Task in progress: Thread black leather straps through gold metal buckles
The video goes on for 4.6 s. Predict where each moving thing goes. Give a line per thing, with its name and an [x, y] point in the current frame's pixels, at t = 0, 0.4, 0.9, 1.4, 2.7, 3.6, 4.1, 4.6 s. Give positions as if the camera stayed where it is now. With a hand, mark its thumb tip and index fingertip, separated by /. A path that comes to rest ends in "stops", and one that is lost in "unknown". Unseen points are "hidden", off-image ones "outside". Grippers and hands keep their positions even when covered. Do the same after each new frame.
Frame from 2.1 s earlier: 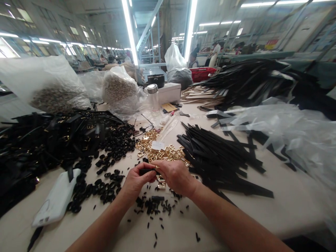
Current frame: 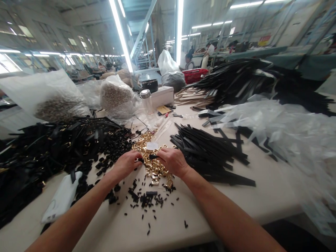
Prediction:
black leather strap: [155, 156] [156, 155] [157, 154] [153, 156] [151, 161] [147, 166] [150, 158] [152, 157]
right hand: [157, 157]/[159, 158] [158, 155]/[160, 156] [159, 154]/[160, 155] [155, 158]/[156, 158] [152, 162]/[153, 163] [149, 165]/[150, 165] [154, 159]/[154, 159] [154, 159]/[154, 158]

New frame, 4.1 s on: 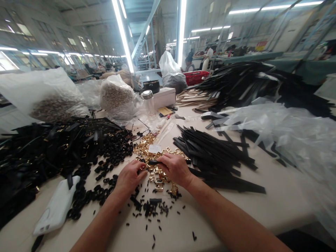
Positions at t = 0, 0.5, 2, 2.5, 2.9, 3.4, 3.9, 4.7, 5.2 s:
black leather strap: [154, 162] [156, 162] [157, 167] [155, 165] [157, 169] stops
gold metal buckle: [145, 165] [143, 163] [152, 165] [147, 163] [150, 166] [152, 168] stops
left hand: [146, 170]/[147, 168] [144, 165]/[143, 161] [153, 169]/[152, 162] [146, 164]/[145, 159] [150, 165]/[149, 160] [152, 167]/[150, 166] stops
right hand: [157, 163]/[157, 163] [157, 163]/[158, 162] [155, 166]/[155, 166] [156, 168]/[153, 166] [155, 170]/[156, 171] [153, 172]/[156, 176] [154, 171]/[157, 176] [154, 171]/[158, 176] [155, 170]/[157, 173]

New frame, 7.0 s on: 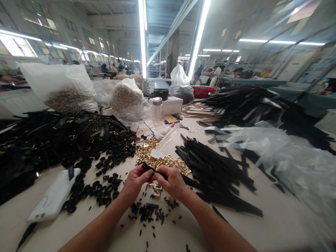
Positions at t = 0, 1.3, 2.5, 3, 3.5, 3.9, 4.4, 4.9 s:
black leather strap: [160, 174] [160, 175] [157, 161] [161, 155] [157, 160] [156, 163] [156, 165] [156, 166]
left hand: [153, 171]/[153, 171] [153, 179]/[153, 172] [159, 175]/[158, 178] [135, 160]/[136, 162] [120, 163]/[121, 164] [142, 164]/[139, 167] [118, 162]/[117, 165] [111, 169]/[114, 168]
right hand: [156, 175]/[157, 180] [155, 176]/[160, 182] [155, 169]/[151, 169] [161, 163]/[158, 168] [157, 168]/[158, 174] [156, 170]/[157, 176] [157, 170]/[158, 177] [156, 171]/[159, 179]

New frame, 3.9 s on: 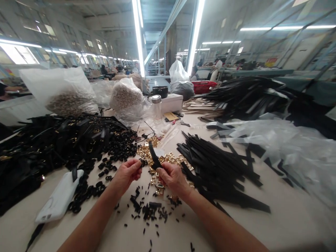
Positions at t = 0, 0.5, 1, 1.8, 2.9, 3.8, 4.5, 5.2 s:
black leather strap: [156, 162] [157, 163] [157, 165] [155, 165] [155, 166] [154, 168] [155, 166] [150, 167]
left hand: [142, 163]/[140, 166] [119, 162]/[118, 165] [113, 170]/[116, 168] [150, 170]/[148, 170] [153, 171]/[152, 169] [154, 172]/[152, 170] [152, 168]/[152, 167] [154, 170]/[154, 167]

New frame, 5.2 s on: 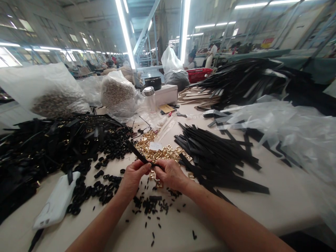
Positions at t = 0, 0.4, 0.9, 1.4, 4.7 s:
left hand: [151, 164]/[151, 161] [154, 167]/[154, 162] [148, 165]/[152, 165] [149, 165]/[152, 164] outside
right hand: [154, 168]/[153, 172] [156, 168]/[154, 172] [152, 172]/[153, 177] [153, 173]/[158, 173] [165, 153]/[165, 147]

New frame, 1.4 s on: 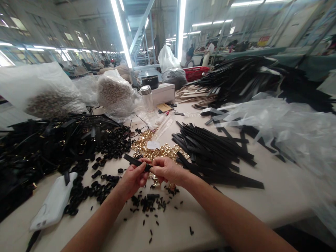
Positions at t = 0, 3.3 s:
left hand: [147, 163]/[149, 163] outside
right hand: [150, 171]/[156, 172] [162, 151]/[162, 145]

